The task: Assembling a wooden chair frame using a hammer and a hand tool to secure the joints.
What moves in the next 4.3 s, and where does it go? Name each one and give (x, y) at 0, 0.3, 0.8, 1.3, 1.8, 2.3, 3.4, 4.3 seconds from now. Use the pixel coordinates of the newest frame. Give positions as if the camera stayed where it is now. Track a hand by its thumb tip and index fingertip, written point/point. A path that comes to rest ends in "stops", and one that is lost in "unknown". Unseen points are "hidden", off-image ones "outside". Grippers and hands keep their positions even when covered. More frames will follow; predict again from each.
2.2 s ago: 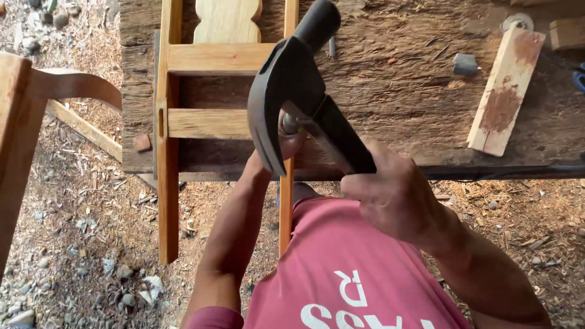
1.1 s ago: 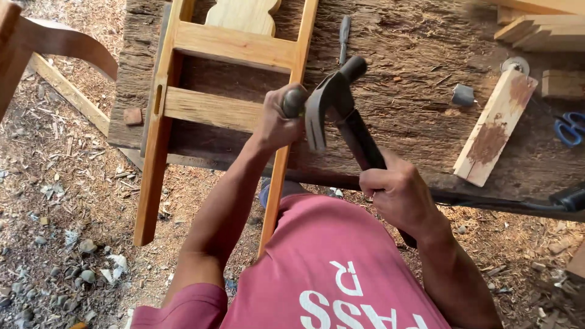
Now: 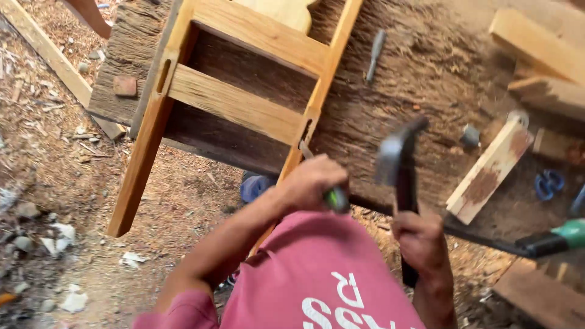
black claw hammer: (406, 192) (411, 201) (393, 194) (395, 198) (394, 199) (392, 188) (370, 123) (360, 124)
wide chisel with green-black handle: (324, 180) (293, 134) (280, 95) (276, 105) (276, 111) (296, 112) hidden hidden
left hand: (345, 196)/(344, 192) (309, 149)/(301, 123) (306, 83)/(297, 93) (298, 90)/(294, 101) (299, 97)/(296, 105) (321, 103)/(314, 109) (345, 113)/(338, 107) (346, 111)/(335, 107)
right hand: (405, 232)/(395, 237) (412, 244)/(401, 237) (400, 240)/(386, 240) (402, 243)/(390, 241) (402, 241)/(390, 239) (402, 227)/(387, 228) (392, 175)/(375, 185) (388, 169)/(374, 182)

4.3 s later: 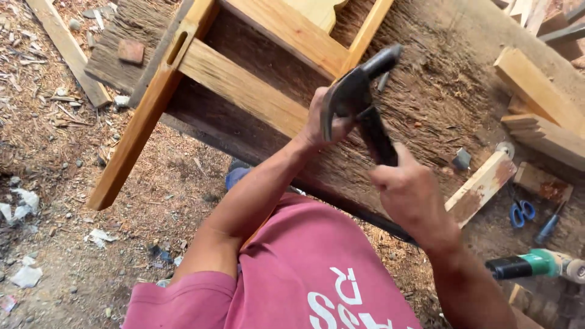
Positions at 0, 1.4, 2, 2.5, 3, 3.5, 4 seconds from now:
black claw hammer: (373, 128) (402, 136) (395, 152) (415, 140) (379, 151) (389, 145) (402, 140)
wide chisel with green-black handle: hidden (336, 104) (313, 106) (335, 102) (304, 105) (329, 107) (332, 111)
left hand: (361, 113)/(351, 108) (349, 111)/(347, 108) (337, 104)/(324, 112) (357, 105)/(344, 111) (331, 108)/(322, 115) (341, 118)/(340, 116) (352, 113)/(344, 116)
right hand: (393, 175)/(379, 186) (398, 187)/(384, 199) (407, 208)/(388, 214) (404, 198)/(385, 205) (393, 199)/(379, 209) (401, 200)/(380, 205) (406, 200)/(389, 207)

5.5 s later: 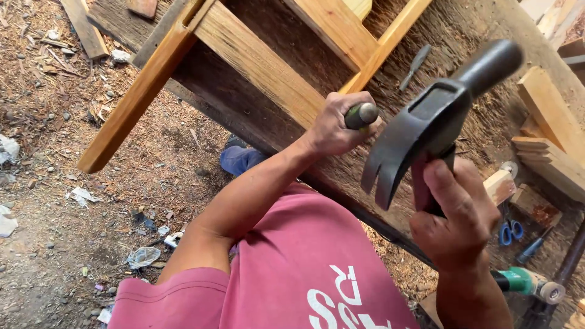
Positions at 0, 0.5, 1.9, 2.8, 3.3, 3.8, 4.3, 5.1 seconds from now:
black claw hammer: (434, 151) (413, 158) (399, 158) (409, 177) (433, 164) (404, 164) (404, 163) (394, 160)
wide chisel with green-black handle: (359, 116) (331, 120) hidden (350, 98) (366, 123) (358, 110) (350, 97) hidden
left hand: (375, 122)/(369, 124) (361, 124)/(348, 130) (370, 137)/(359, 136) (376, 102)/(360, 108) (390, 130)/(377, 128) (381, 134)/(372, 133) (371, 114)/(361, 115) (381, 142)/(375, 139)
right hand: (429, 188)/(423, 161) (434, 204)/(418, 150) (414, 195)/(406, 166) (407, 205)/(418, 167) (438, 211)/(448, 161) (424, 210)/(407, 180) (415, 208)/(409, 167) (401, 203)/(393, 158)

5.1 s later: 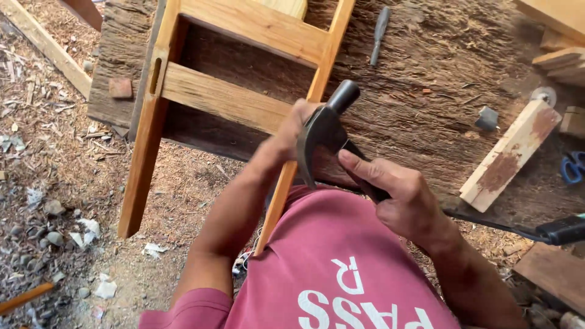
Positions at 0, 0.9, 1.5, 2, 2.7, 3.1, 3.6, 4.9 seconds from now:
black claw hammer: (349, 154) (344, 135) (377, 132) (367, 131) (426, 150) stops
wide chisel with green-black handle: hidden hidden hidden (291, 108) (405, 124) (389, 98) (380, 106) (380, 106)
left hand: (339, 138)/(335, 136) (336, 109)/(335, 110) (340, 102)/(327, 111) (316, 109)/(304, 114) (409, 154)/(425, 153) (357, 135)/(370, 120) (302, 215)/(298, 233) (49, 215)/(52, 209)
right hand: (380, 190)/(345, 153) (367, 168)/(340, 134) (420, 168)/(385, 139) (396, 173)/(377, 138) (480, 158)/(482, 138) (424, 151)/(410, 130) (369, 163)/(346, 149) unknown

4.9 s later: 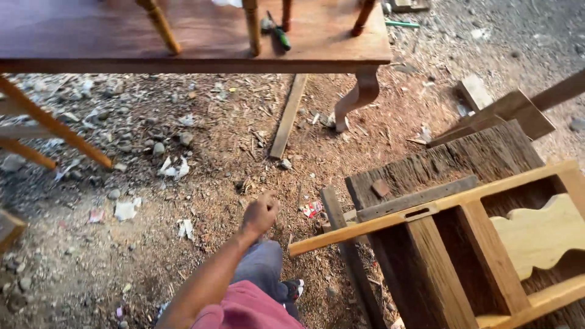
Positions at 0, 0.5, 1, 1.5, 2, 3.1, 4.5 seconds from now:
narrow chisel with green-black handle: (279, 33) (279, 33) (285, 36) (317, 186) outside outside outside
left hand: (281, 204)/(280, 199) (290, 67)/(287, 61) (294, 55)/(293, 51) (316, 199)/(314, 189) outside outside/(488, 325) outside/(478, 319)

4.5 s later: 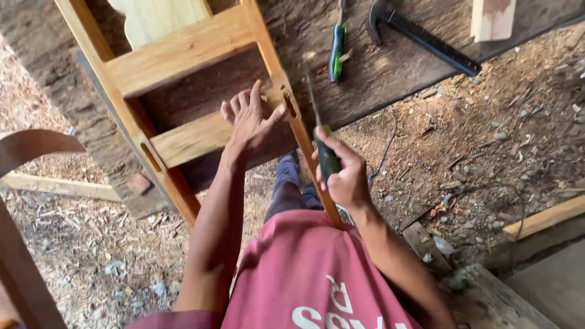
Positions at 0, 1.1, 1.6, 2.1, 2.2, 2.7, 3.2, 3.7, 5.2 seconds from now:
narrow chisel with green-black handle: (321, 133) (296, 138) (305, 148) (296, 132) (297, 134) (301, 141) (300, 139) (311, 152) (309, 140)
left hand: (288, 117)/(261, 87) (295, 120)/(256, 85) (299, 132)/(257, 86) (298, 123)/(257, 86) (297, 120)/(258, 84) (300, 126)/(259, 86) (290, 124)/(262, 92) (298, 129)/(263, 91) (298, 125)/(264, 94)
right hand: (324, 172)/(316, 135) (305, 164)/(295, 137) (317, 187)/(308, 144) (306, 171)/(299, 140) (306, 173)/(300, 141) (304, 180)/(300, 146) (303, 167)/(295, 139) (325, 187)/(308, 158) (315, 172)/(304, 146)

